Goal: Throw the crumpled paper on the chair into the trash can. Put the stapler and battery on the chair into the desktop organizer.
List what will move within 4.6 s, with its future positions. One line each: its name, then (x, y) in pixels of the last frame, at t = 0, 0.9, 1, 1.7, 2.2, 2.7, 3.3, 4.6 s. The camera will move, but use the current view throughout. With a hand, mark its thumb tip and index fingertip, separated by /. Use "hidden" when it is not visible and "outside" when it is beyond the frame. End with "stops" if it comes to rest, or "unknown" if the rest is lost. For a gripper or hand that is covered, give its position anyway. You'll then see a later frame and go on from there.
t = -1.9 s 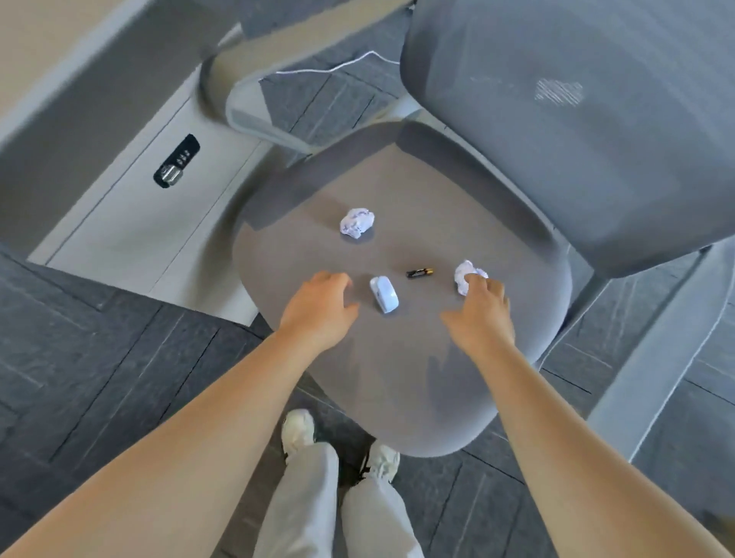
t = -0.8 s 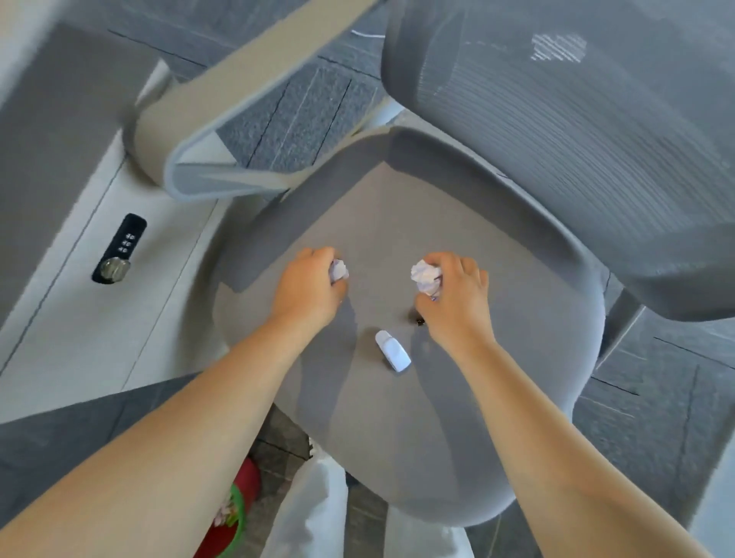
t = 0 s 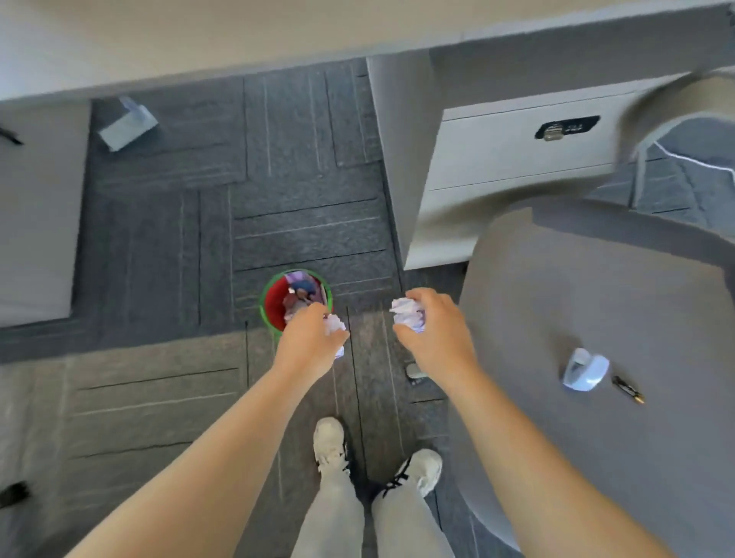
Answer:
small pale blue stapler: (586, 370) (586, 370) (586, 370) (586, 370) (580, 352) (573, 259) outside hidden
black and gold battery: (628, 390) (628, 390) (628, 390) (628, 390) (614, 382) (621, 271) outside hidden
left hand: (341, 322)/(329, 321) (240, 301)/(249, 301) (257, 294)/(254, 298) (562, 357)/(539, 327) (569, 364)/(572, 369) (574, 250)/(559, 256) outside outside
right hand: (399, 320)/(403, 290) (304, 301)/(304, 284) (329, 303)/(329, 293) (656, 397)/(651, 381) (624, 387)/(621, 380) (632, 274)/(622, 274) outside outside

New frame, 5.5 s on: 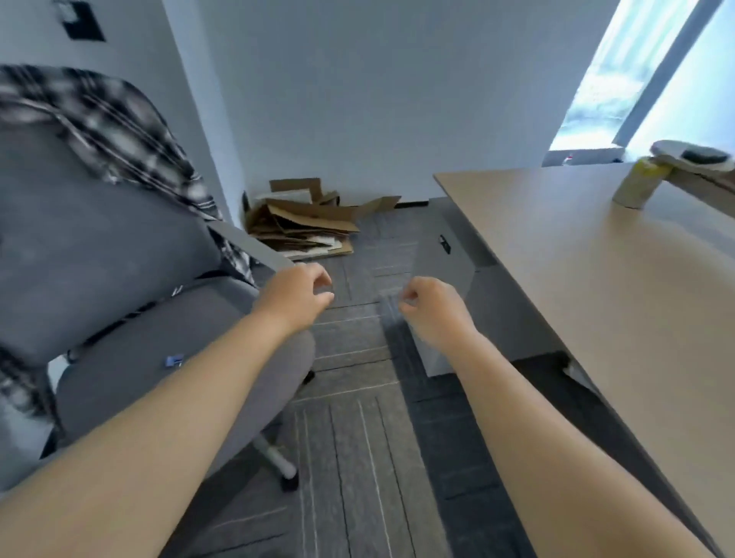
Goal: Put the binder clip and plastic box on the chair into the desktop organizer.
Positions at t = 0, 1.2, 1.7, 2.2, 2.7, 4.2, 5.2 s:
round clear plastic box: hidden (193, 384) (140, 388) (135, 388) (119, 400) (379, 251) outside
bunch of blue binder clips: (175, 361) (175, 361) (163, 356) (151, 369) (141, 377) (422, 259) outside
left hand: (333, 288)/(330, 278) (204, 389)/(184, 368) (155, 392)/(124, 377) (152, 390)/(119, 376) (138, 399)/(100, 390) (379, 268)/(392, 227) outside
right hand: (405, 299)/(401, 295) (218, 352)/(212, 346) (168, 379)/(175, 349) (161, 378)/(164, 367) (149, 383)/(125, 373) (432, 266)/(435, 267) outside

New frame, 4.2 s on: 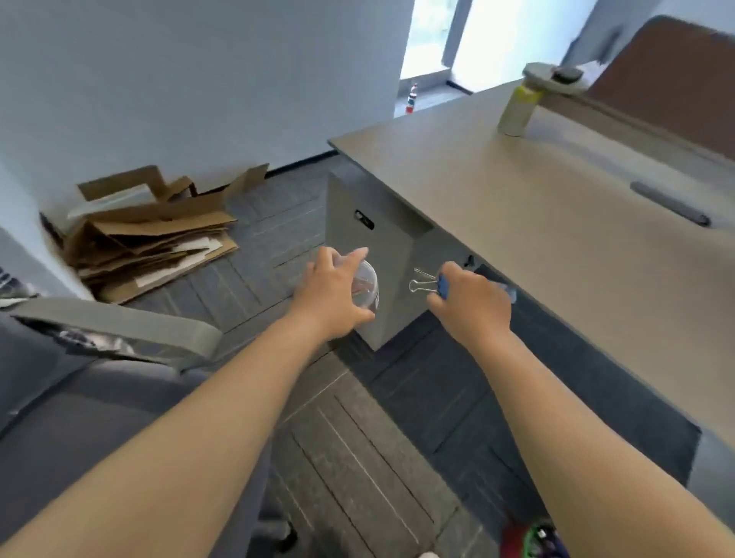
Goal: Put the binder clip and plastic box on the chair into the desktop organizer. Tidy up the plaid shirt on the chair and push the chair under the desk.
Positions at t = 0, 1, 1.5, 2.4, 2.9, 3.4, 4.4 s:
round clear plastic box: (362, 284) outside outside hidden hidden hidden hidden
bunch of blue binder clips: (435, 285) outside outside hidden hidden hidden hidden
gray padded office chair: (80, 403) (80, 403) (80, 403) (80, 403) (80, 403) (80, 403) outside
left hand: (374, 310)/(365, 245) outside outside outside (416, 556)/(370, 506) unknown
right hand: (438, 284)/(444, 285) outside outside outside (506, 450)/(472, 419) unknown

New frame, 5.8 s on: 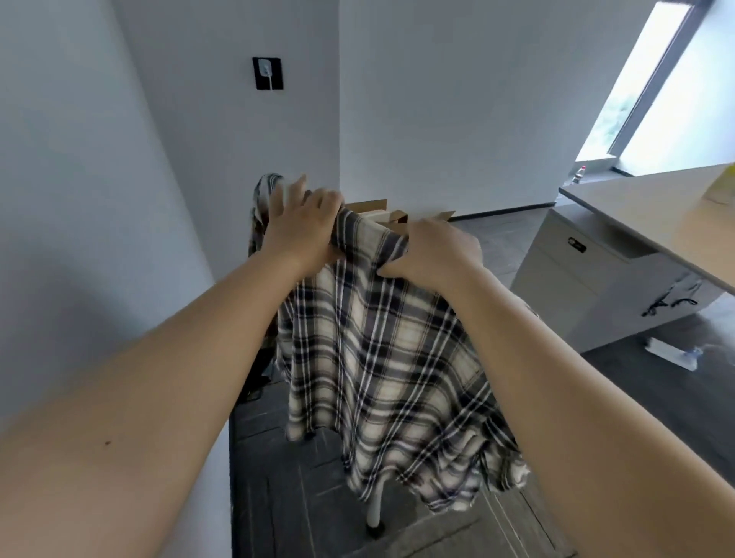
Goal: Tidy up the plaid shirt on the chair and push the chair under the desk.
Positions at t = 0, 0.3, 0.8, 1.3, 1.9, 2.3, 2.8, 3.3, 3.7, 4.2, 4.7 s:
gray padded office chair: (379, 385) (400, 381) (415, 388) (461, 398) (574, 436) (625, 427) (723, 402) outside outside outside outside
plaid shirt: (379, 345) (401, 342) (415, 348) (459, 364) (587, 412) (635, 415) (708, 408) outside outside outside outside
left hand: (342, 245)/(335, 197) (394, 265)/(374, 221) (412, 270)/(396, 223) (467, 273)/(458, 227) (637, 327)/(635, 266) (685, 313)/(696, 258) outside outside outside outside outside
right hand: (376, 266)/(405, 250) (426, 267)/(461, 253) (443, 279)/(491, 279) (493, 288)/(549, 297) (712, 367)/outside outside outside outside outside outside outside

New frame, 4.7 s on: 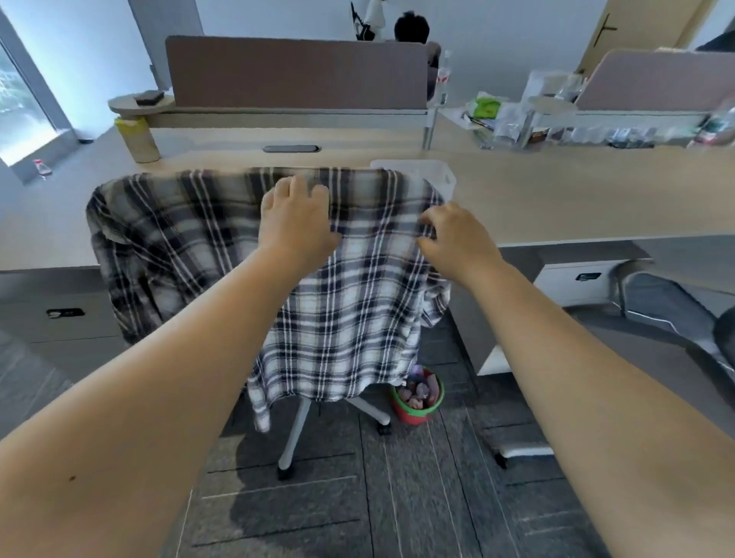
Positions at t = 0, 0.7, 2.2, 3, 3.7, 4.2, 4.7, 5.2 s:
plaid shirt: (304, 288) (483, 365) stops
gray mesh-back office chair: (655, 362) (655, 362) outside outside outside outside outside outside
left hand: (336, 229)/(317, 189) outside outside outside outside outside outside outside
right hand: (421, 231)/(421, 215) outside outside outside outside outside outside outside

